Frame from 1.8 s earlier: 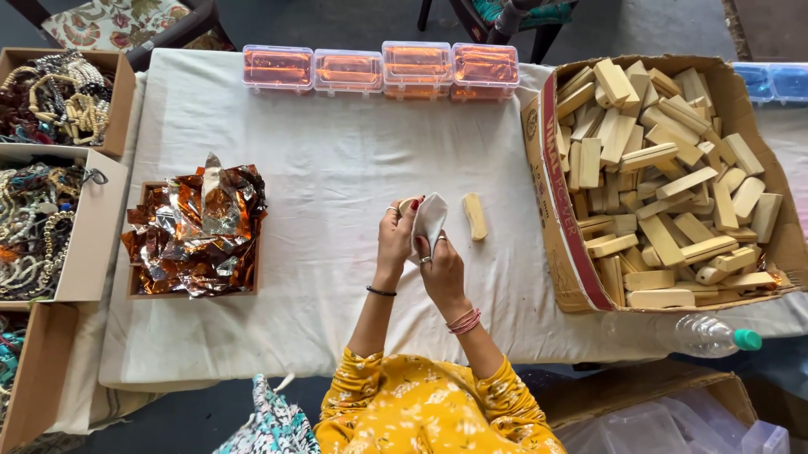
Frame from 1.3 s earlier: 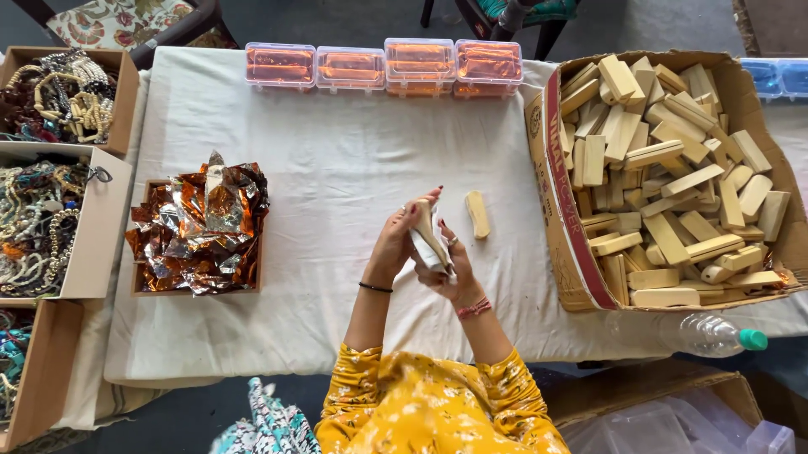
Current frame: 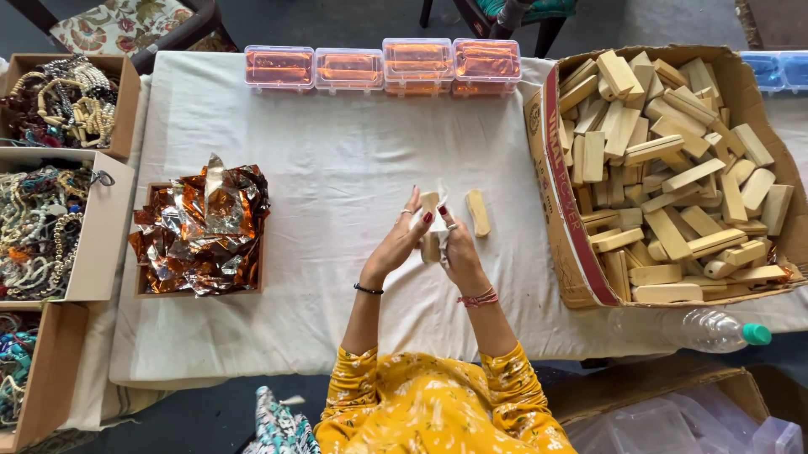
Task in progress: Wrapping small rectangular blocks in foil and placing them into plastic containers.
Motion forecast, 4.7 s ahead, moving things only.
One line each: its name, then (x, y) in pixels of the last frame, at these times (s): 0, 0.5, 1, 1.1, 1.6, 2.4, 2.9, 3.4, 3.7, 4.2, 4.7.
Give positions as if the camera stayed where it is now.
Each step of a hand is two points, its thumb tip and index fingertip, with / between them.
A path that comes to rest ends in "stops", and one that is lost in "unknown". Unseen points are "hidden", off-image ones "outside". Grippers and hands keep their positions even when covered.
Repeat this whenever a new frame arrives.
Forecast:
white cloth: (442, 224) (457, 206) (460, 204) (462, 204) (425, 212) (473, 199) (441, 199) (414, 223) (483, 178) (427, 215) (444, 216)
pale wooden block: (429, 224) (435, 234) (440, 238) (442, 242) (445, 234) (449, 222) (424, 213) (398, 205) (456, 214) (423, 187) (424, 214)
left hand: (428, 218)/(420, 199) (442, 251)/(439, 258) (435, 239)/(435, 259) (433, 235)/(435, 262) (424, 220)/(396, 206) (442, 226)/(438, 209) (420, 213)/(393, 198) (397, 203)/(387, 179) (442, 233)/(436, 203) (449, 239)/(402, 179) (416, 221)/(410, 192)
right hand: (446, 211)/(429, 215) (459, 201)/(455, 192) (474, 184)/(463, 189) (484, 182)/(462, 195) (442, 209)/(426, 205) (499, 196)/(480, 196) (444, 209)/(425, 201) (418, 225)/(414, 228) (495, 188)/(482, 196) (452, 218)/(438, 211) (454, 209)/(440, 220)

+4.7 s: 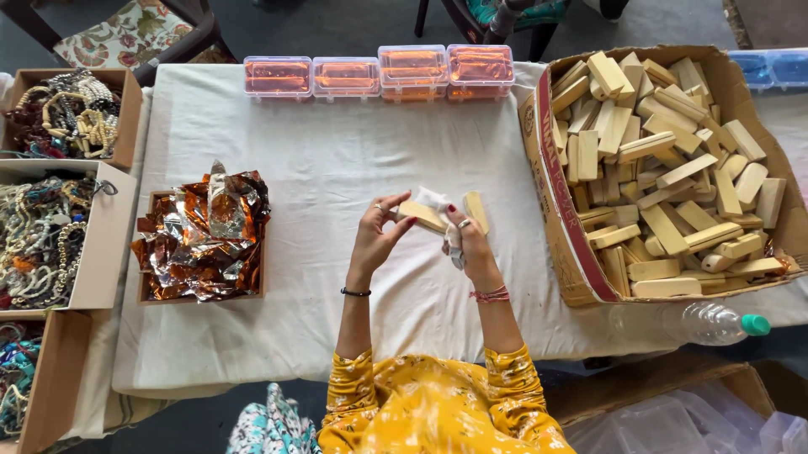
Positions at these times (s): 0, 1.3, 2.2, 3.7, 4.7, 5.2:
white cloth: (443, 217) (419, 218) (412, 226) (407, 243) (414, 232) (425, 210)
pale wooden block: (423, 216) (431, 229) (419, 240) (397, 205) (395, 205) (422, 223)
left hand: (416, 222)/(409, 194) (445, 240)/(403, 190) (433, 251)/(387, 183) (423, 246)/(367, 176) (422, 241)/(388, 179) (414, 218)/(402, 189)
right hand: (453, 209)/(439, 221) (447, 214)/(428, 209) (437, 210)/(407, 218) (445, 212)/(404, 233) (420, 226)/(409, 231) (447, 204)/(440, 195)

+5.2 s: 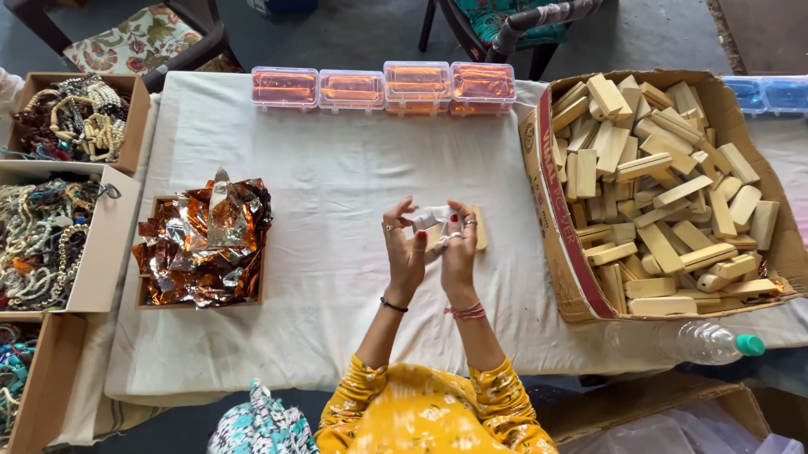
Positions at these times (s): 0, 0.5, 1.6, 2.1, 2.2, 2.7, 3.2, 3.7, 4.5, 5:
white cloth: (433, 222) (413, 217) (427, 212) (446, 237) (451, 221) (436, 205) (418, 215) (446, 208) (466, 275) (472, 282)
pale wooden block: (431, 235) (416, 201) hidden (426, 231) (435, 232) (431, 234) (427, 225) (423, 217) (403, 232) (411, 243)
left hand: (423, 229)/(412, 200) (377, 221)/(382, 195) (389, 219)/(392, 194) (378, 211)/(402, 215) (395, 216)/(412, 219) (413, 221)/(427, 201) (389, 217)/(412, 204) (415, 220)/(407, 209) (405, 240)/(394, 234) (413, 278)/(393, 251)
right hand: (455, 216)/(449, 207) (408, 251)/(396, 246) (426, 235)/(413, 224) (451, 231)/(442, 228) (462, 217)/(454, 216) (451, 218)/(458, 195) (423, 235)/(411, 231) (449, 212)/(452, 200) (464, 295)/(467, 282) (467, 313)/(472, 288)

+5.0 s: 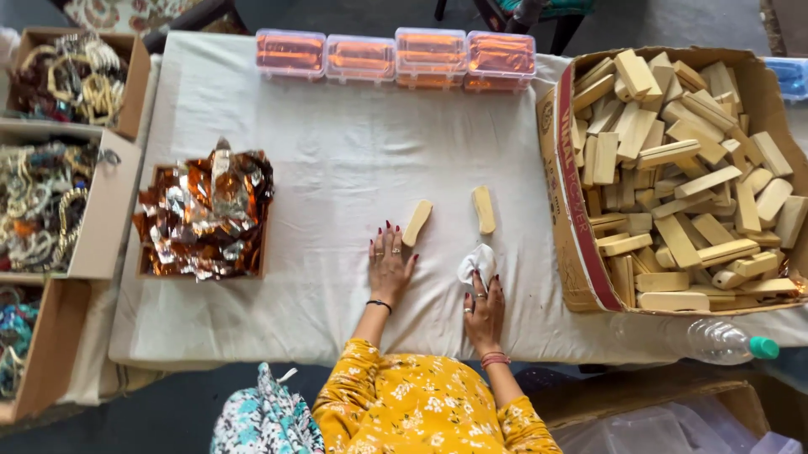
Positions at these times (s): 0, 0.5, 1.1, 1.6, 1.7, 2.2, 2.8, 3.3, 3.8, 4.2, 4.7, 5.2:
white cloth: (476, 264) (480, 260) (484, 262) (465, 245) stops
orange and silver foil sheet: hidden hidden hidden (251, 195) (250, 190) (256, 203) (257, 203) (266, 204) (253, 205) (259, 204) (265, 206) (378, 226)
left hand: (415, 255)/(396, 227) (359, 253)/(341, 234) (234, 197)/(214, 195) (285, 217)/(277, 210) (288, 216)/(280, 206) (272, 226)/(255, 209) (274, 223)/(251, 201) (239, 215)/(209, 206) (249, 207)/(232, 203) (251, 215)/(227, 204) (239, 211)/(222, 204) (251, 215)/(213, 210)
right hand: (468, 294)/(475, 270) (471, 291)/(479, 267) (468, 294)/(483, 269) (387, 255)/(388, 236) (343, 245)/(339, 224) (283, 217)/(276, 207) (309, 239)/(288, 219) (316, 233)/(300, 222) (304, 239)/(285, 231) (316, 235)/(294, 230) (333, 232)/(305, 228) (436, 253)/(429, 240)

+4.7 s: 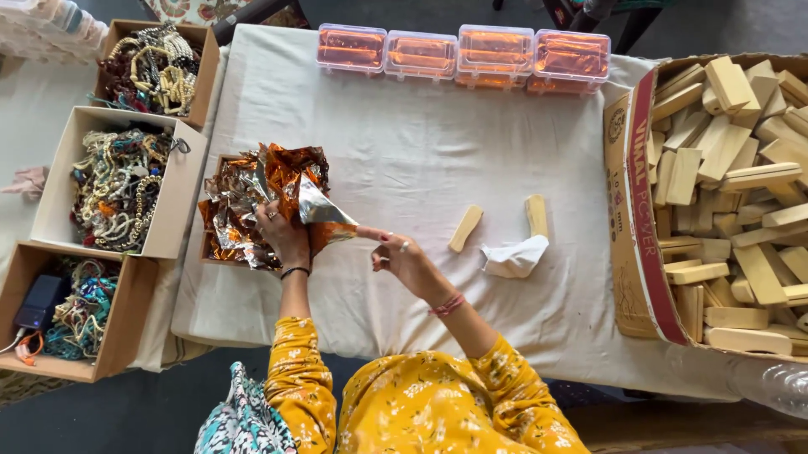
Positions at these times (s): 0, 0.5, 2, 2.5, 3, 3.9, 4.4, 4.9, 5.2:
pale wooden block: (465, 228) (465, 228) (481, 223) (520, 263) (521, 264) (542, 205) (528, 232) (478, 217) (464, 225)
pale wooden block: (537, 216) (537, 216) (537, 216) (537, 216) (537, 216) (550, 207) (536, 232) (488, 215) (470, 223)
orange and silver foil sheet: (323, 211) (427, 231) (410, 248) (498, 229) (445, 210) (449, 216) (453, 218) stops
left hand: (294, 209)/(279, 203) (305, 215)/(272, 209) (411, 268)/(384, 237) (488, 259)/(477, 199) (438, 234)/(430, 201) (469, 259)/(464, 223) (472, 262)/(459, 229) (470, 264)/(455, 233) (468, 263)/(449, 232)
right hand: (388, 241)/(360, 234) (486, 262)/(480, 249) (458, 249)/(464, 231) (501, 292)/(505, 268) (501, 292)/(503, 268) (535, 214)/(557, 193) (524, 248)/(544, 221) (481, 234)/(496, 202) (475, 243)/(478, 217)

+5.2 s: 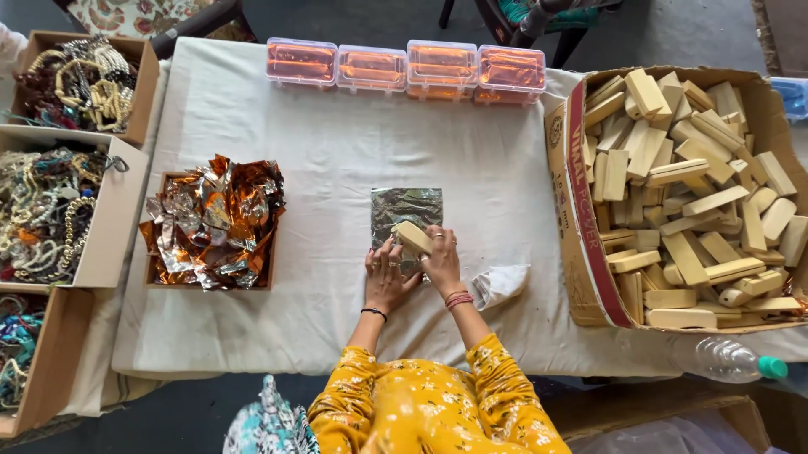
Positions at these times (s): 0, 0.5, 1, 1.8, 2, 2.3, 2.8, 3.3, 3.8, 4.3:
pale wooden block: (419, 233) (423, 234) (420, 236) (400, 234) (399, 234) (403, 230) (406, 233) hidden hidden hidden
left hand: (420, 273)/(399, 244) (420, 273)/(399, 242) (423, 273)/(399, 242) (400, 280)/(399, 269) (395, 277)/(397, 272) (394, 277)/(397, 272) (396, 265)/(394, 260) (393, 225)/(390, 225) (392, 229)/(389, 231) (390, 231)/(387, 232)
right hand: (425, 253)/(427, 227) (431, 241)/(431, 230) (426, 255)/(430, 232) (421, 242)/(409, 227) (420, 243)/(410, 226) (422, 242)/(416, 226) (418, 235)/(421, 212) (427, 228)/(426, 224) (434, 219)/(433, 217) (414, 253)/(407, 230)

